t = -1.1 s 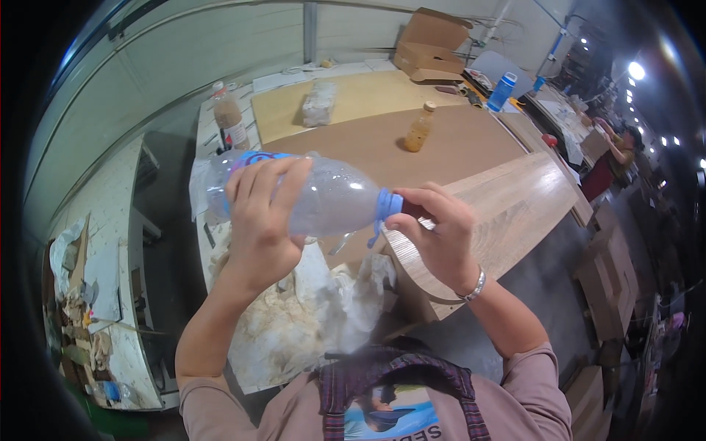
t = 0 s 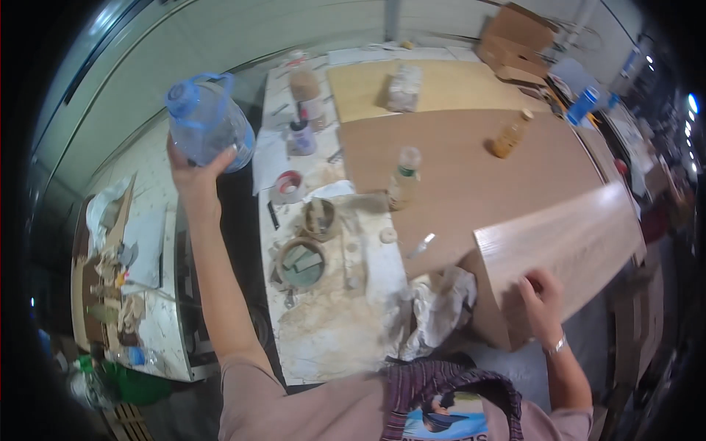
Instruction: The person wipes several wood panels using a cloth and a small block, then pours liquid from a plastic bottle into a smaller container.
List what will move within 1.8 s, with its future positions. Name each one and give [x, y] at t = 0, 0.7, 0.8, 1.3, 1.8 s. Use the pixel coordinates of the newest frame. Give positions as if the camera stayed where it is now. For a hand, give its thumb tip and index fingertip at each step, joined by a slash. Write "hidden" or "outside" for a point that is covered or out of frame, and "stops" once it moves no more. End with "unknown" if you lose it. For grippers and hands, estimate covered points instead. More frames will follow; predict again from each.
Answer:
large clear plastic bottle with blue cap: [213, 127] [260, 104] [266, 111] [274, 114] [274, 114]
left hand: [236, 149]/[187, 121] [271, 116]/[245, 111] [276, 124]/[251, 118] [261, 125]/[234, 127] [382, 242]/[388, 224]
right hand: [523, 281]/[523, 282] [524, 306]/[533, 302] [522, 306]/[533, 301] [521, 304]/[530, 295] [513, 295]/[519, 290]

